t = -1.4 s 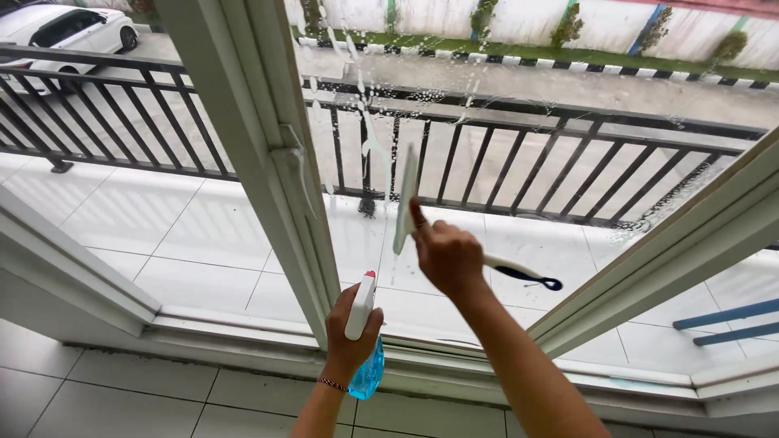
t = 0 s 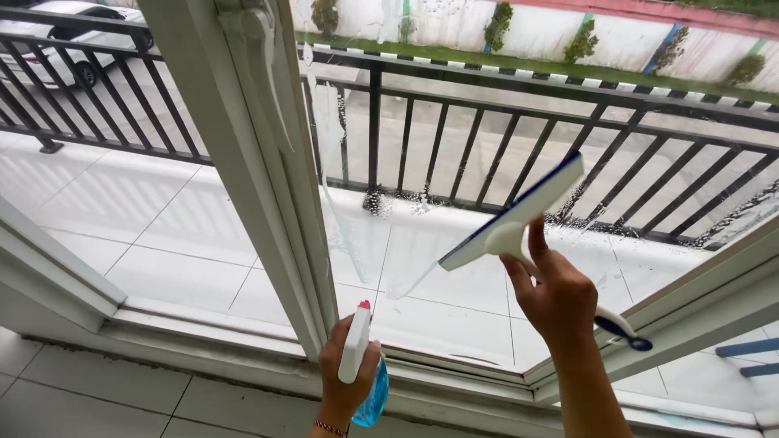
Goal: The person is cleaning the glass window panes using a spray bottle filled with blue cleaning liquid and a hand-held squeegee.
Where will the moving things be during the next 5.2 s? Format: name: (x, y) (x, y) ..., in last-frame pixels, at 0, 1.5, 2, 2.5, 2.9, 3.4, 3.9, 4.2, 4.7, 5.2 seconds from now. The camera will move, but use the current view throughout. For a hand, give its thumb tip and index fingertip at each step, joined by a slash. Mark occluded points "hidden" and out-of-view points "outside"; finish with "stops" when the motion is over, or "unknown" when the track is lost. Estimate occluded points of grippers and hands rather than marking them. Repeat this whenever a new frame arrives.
spray bottle of blue cleaner: (364, 371) (406, 368) (441, 383) (427, 403) (414, 397) (342, 399) (298, 401) (288, 393) (290, 397) (315, 372)
white and blue squeegee: (511, 238) (468, 288) (512, 319) (553, 336) (492, 323) (397, 307) (328, 306) (325, 289) (329, 293) (373, 244)
left hand: (375, 345)/(368, 315) (424, 345)/(423, 324) (459, 359)/(463, 340) (444, 382)/(445, 358) (430, 375)/(433, 358) (353, 377)/(348, 356) (307, 380)/(300, 358) (299, 370)/(292, 352) (301, 374)/(295, 355) (322, 348)/(317, 328)
right hand: (507, 256)/(537, 214) (469, 292)/(484, 265) (512, 323)/(529, 299) (551, 342)/(575, 319) (487, 324)/(511, 309) (393, 312)/(405, 290) (329, 309)/(327, 285) (324, 294)/(332, 267) (329, 297)/(334, 273) (372, 248)/(385, 216)

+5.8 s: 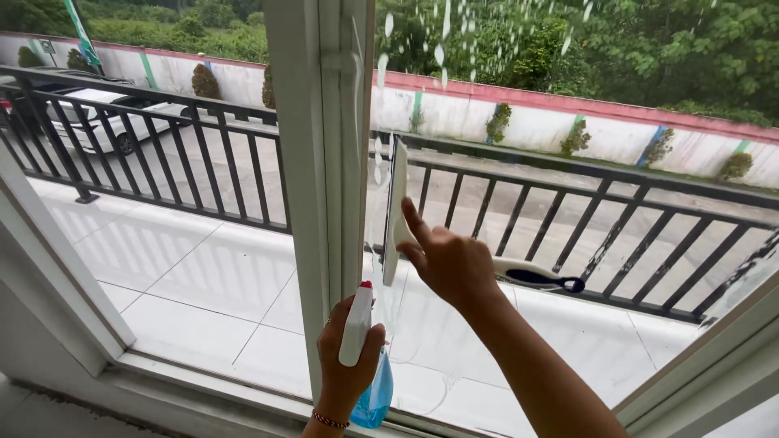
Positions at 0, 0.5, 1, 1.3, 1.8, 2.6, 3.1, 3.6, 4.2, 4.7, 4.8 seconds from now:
spray bottle of blue cleaner: (368, 363) (481, 300) (594, 179) (618, 26) outside outside outside outside outside outside outside
white and blue squeegee: (402, 231) (526, 187) (695, 38) outside outside outside outside outside outside outside outside
left hand: (379, 327)/(365, 294) (494, 246)/(477, 210) (635, 81)/(617, 55) outside outside outside outside outside outside outside outside
right hand: (400, 246)/(409, 193) (527, 198)/(529, 141) (703, 44)/outside outside outside outside outside unknown

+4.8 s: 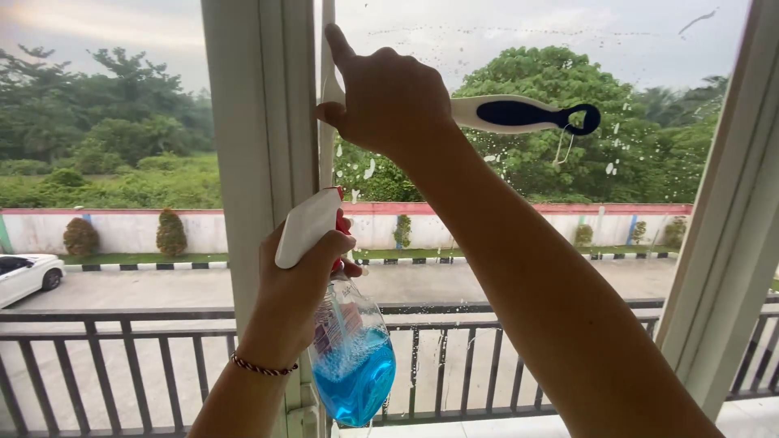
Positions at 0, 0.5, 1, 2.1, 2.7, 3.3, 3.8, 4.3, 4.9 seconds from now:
spray bottle of blue cleaner: (344, 313) (396, 305) (492, 333) (385, 386) (454, 371) (571, 379) (618, 430) outside outside
white and blue squeegee: (335, 97) (503, 74) (694, 62) (385, 253) (535, 219) (718, 156) (699, 316) (450, 337) (359, 351)
left hand: (346, 244)/(346, 203) (406, 235)/(408, 196) (509, 263)/(504, 229) (383, 318)/(372, 281) (459, 305)/(448, 266) (592, 316)/(577, 276) (643, 361)/(616, 319) (418, 390)/(398, 353) (328, 415)/(309, 385)
right hand: (318, 110)/(335, 19) (494, 81)/(530, 1) (695, 62)/(756, 29) (384, 253)/(388, 182) (539, 223)/(547, 156) (737, 161)/(770, 126) (718, 315)/(730, 315) (449, 349)/(446, 291) (360, 365)/(355, 296)

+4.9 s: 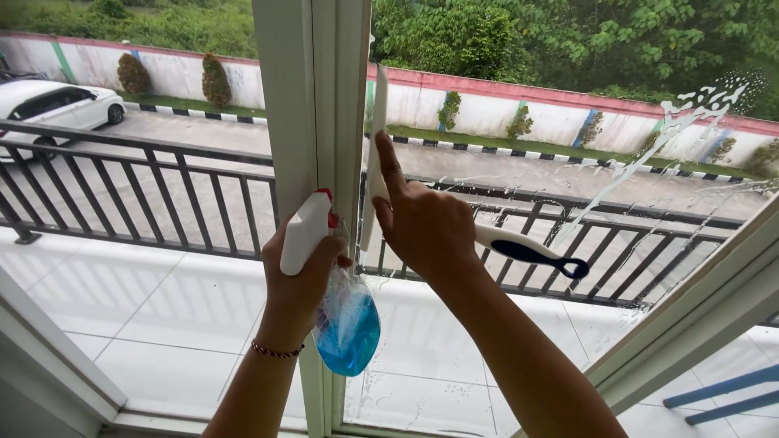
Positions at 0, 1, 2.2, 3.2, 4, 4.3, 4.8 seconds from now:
spray bottle of blue cleaner: (338, 290) (430, 283) (480, 370) (419, 356) (515, 409) outside outside
white and blue squeegee: (380, 189) (496, 181) (599, 295) (473, 282) (601, 348) (578, 402) (444, 376)
left hand: (345, 236)/(330, 210) (445, 231)/(429, 202) (495, 331)/(488, 293) (435, 326)/(427, 292) (542, 391)/(537, 356) (525, 422)/(524, 384) (415, 431)/(409, 387)
right hand: (379, 202)/(381, 134) (489, 195)/(509, 112) (603, 307)/(672, 288) (471, 294)/(496, 247) (601, 356)/(674, 349) (595, 397)/(663, 386) (446, 391)/(469, 348)

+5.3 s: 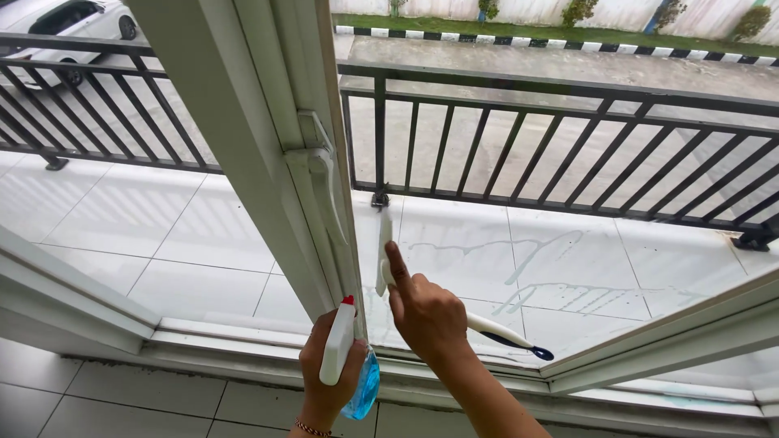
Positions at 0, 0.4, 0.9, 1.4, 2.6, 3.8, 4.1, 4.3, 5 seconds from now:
spray bottle of blue cleaner: (351, 365) (395, 347) (460, 373) (456, 416) (327, 404) (433, 422) (443, 427) (439, 428) (325, 424)
white and blue squeegee: (388, 270) (511, 265) (588, 298) (583, 337) (373, 311) (543, 372) (517, 386) (516, 389) (338, 344)
left hand: (358, 344)/(349, 308) (407, 328)/(400, 293) (479, 359)/(476, 324) (473, 405)/(470, 365) (340, 385)/(332, 352) (447, 416)/(442, 387) (457, 421)/(455, 390) (454, 422)/(452, 391) (336, 402)/(323, 380)
right hand: (393, 282)/(397, 241) (512, 283)/(555, 240) (585, 317)/(688, 297) (582, 354)/(660, 342) (380, 320)/(383, 286) (536, 382)/(606, 377) (511, 393)/(566, 393) (510, 397)/(566, 398) (347, 359)/(332, 332)

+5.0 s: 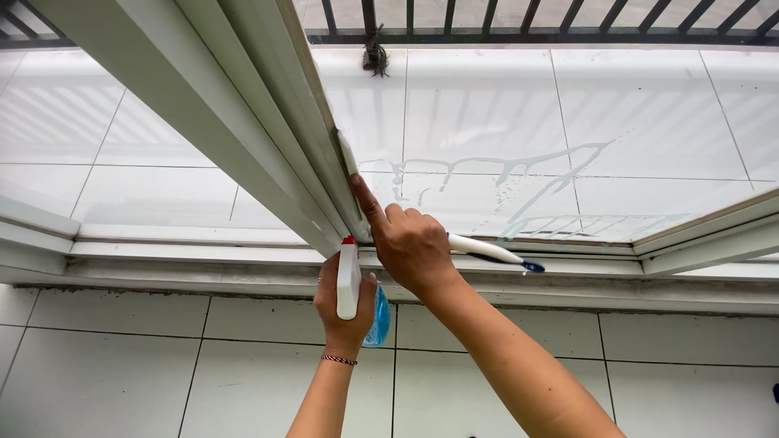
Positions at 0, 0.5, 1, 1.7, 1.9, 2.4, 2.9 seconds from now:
spray bottle of blue cleaner: (359, 296) (420, 283) (466, 280) (445, 288) (428, 289) (363, 291) (362, 293)
white and blue squeegee: (362, 195) (540, 192) (615, 205) (558, 240) (521, 241) (380, 216) (377, 216)
left hand: (369, 271)/(348, 248) (436, 264)/(415, 237) (478, 271)/(470, 239) (459, 278)/(451, 249) (441, 276)/(431, 250) (373, 272)/(356, 254) (374, 275)/(356, 258)
right hand: (375, 216)/(352, 176) (531, 204)/(592, 151) (604, 212)/(696, 196) (550, 242)/(607, 242) (521, 251)/(572, 232) (382, 223)/(389, 219) (378, 223)/(387, 224)

